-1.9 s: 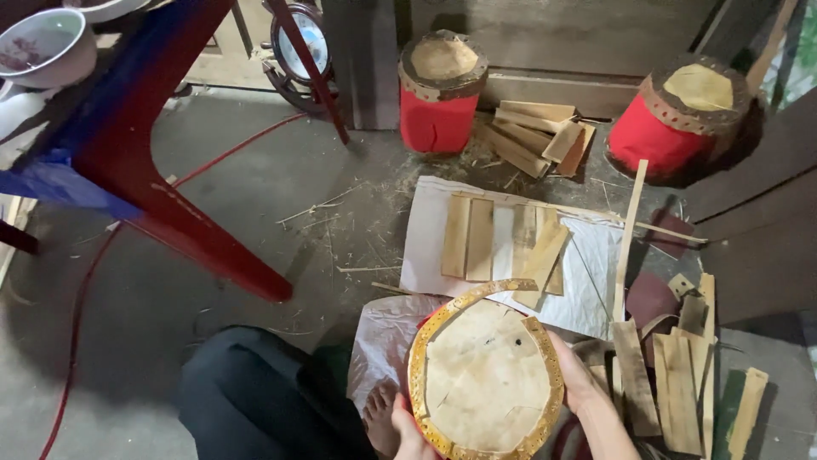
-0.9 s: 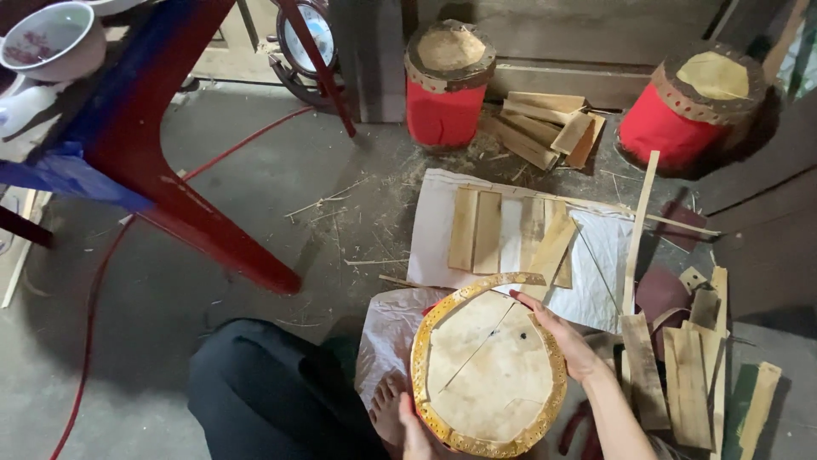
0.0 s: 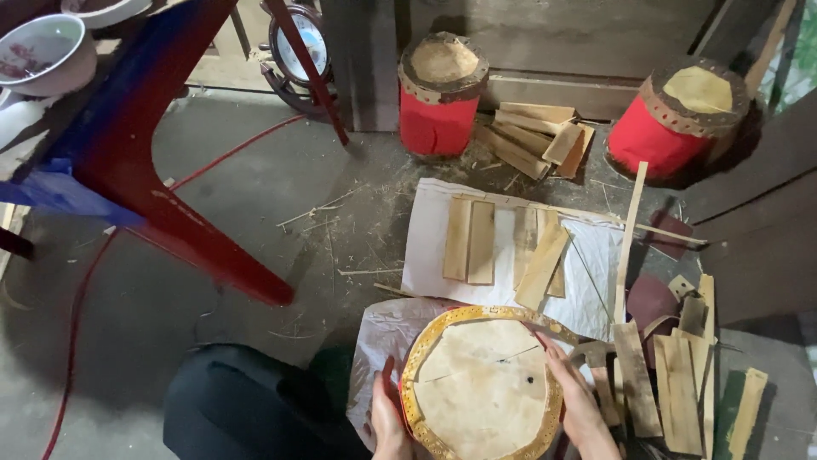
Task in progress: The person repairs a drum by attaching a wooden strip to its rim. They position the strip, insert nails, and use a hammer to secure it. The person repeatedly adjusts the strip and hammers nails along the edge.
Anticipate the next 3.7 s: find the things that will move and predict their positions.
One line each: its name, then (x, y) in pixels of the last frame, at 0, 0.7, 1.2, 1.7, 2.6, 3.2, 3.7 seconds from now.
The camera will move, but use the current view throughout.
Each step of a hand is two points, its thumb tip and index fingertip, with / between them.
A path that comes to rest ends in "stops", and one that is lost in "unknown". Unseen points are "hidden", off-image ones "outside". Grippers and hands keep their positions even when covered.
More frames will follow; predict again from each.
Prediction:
left hand: (381, 364)/(398, 361) (396, 353)/(414, 355) (399, 351)/(417, 339) (356, 361)/(390, 340) (397, 350)/(411, 347) (479, 322)/(485, 304) (483, 314)/(482, 308)
right hand: (550, 347)/(541, 335) (540, 338)/(528, 327) (539, 336)/(525, 323) (557, 330)/(526, 322) (552, 335)/(527, 324) (500, 328)/(497, 303) (494, 317)/(489, 306)

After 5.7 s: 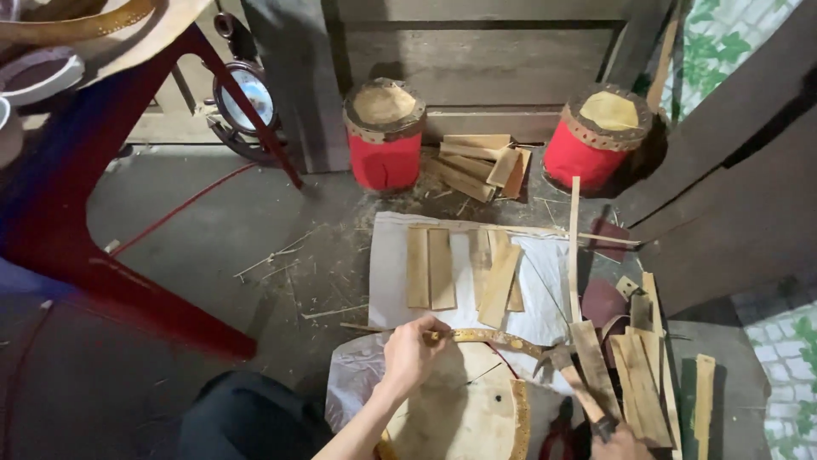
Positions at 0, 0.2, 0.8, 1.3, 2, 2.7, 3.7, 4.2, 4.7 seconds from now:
claw hammer with wooden handle: (580, 390) (602, 373) (495, 367) (499, 371) (499, 373) (504, 370) (495, 390) (542, 390) (609, 405)
right hand: (593, 436)/(602, 440) (608, 413)/(620, 429) (508, 424)/(491, 424) (502, 433)/(500, 431) (513, 439)/(516, 425) (521, 433)/(520, 429) (530, 429)/(521, 431) (539, 435)/(512, 452) (589, 442)/(575, 442)

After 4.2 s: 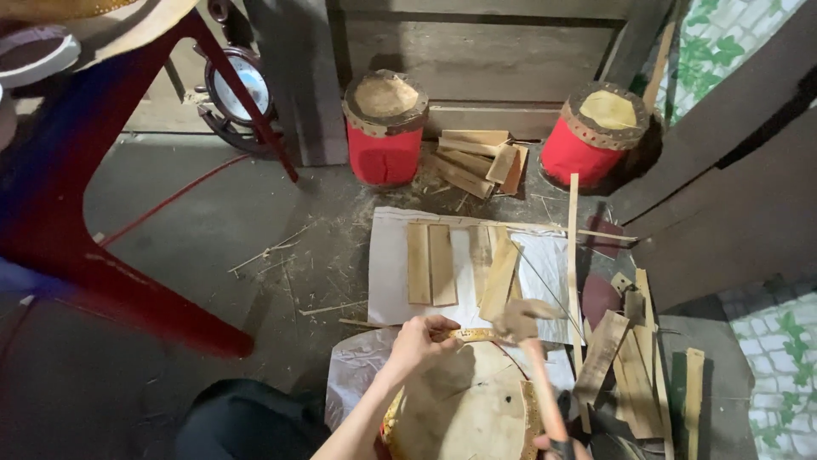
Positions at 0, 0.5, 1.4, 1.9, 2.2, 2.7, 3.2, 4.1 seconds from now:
red drum with pale skin and yellow rim strip: (460, 406) (460, 406) (460, 406) (460, 406) (459, 404) (458, 395) (479, 397) (487, 410)
claw hammer with wooden handle: (541, 381) (608, 394) (614, 379) stops
left hand: (459, 341)/(458, 330) (464, 338)/(465, 337) (437, 346)/(447, 337) (426, 311)/(449, 320) (429, 316)/(456, 336) (391, 323)/(427, 335) (402, 412)/(400, 394) (409, 372)/(406, 362)
right hand: (538, 424)/(512, 441) (589, 430)/(575, 430) (620, 429)/(636, 408) unknown

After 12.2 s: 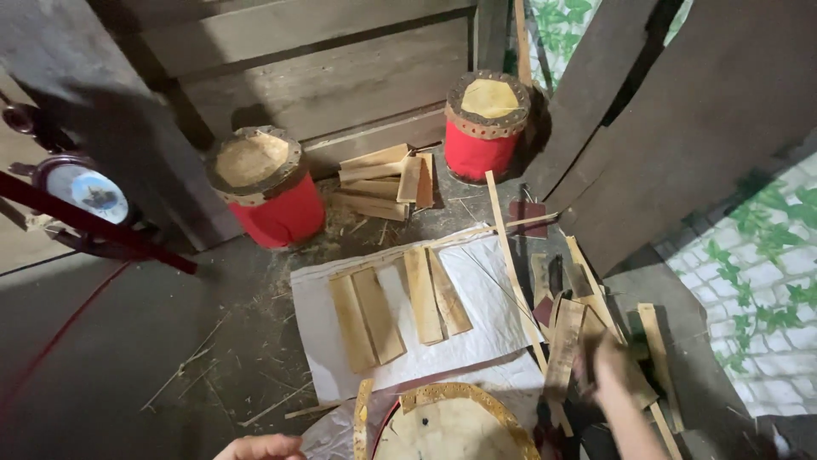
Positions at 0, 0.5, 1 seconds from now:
maroon sandpaper sheet: (545, 310) (545, 310) (596, 366)
right hand: (612, 324)/(607, 353) (541, 380)/(562, 359) (546, 332)/(546, 347)

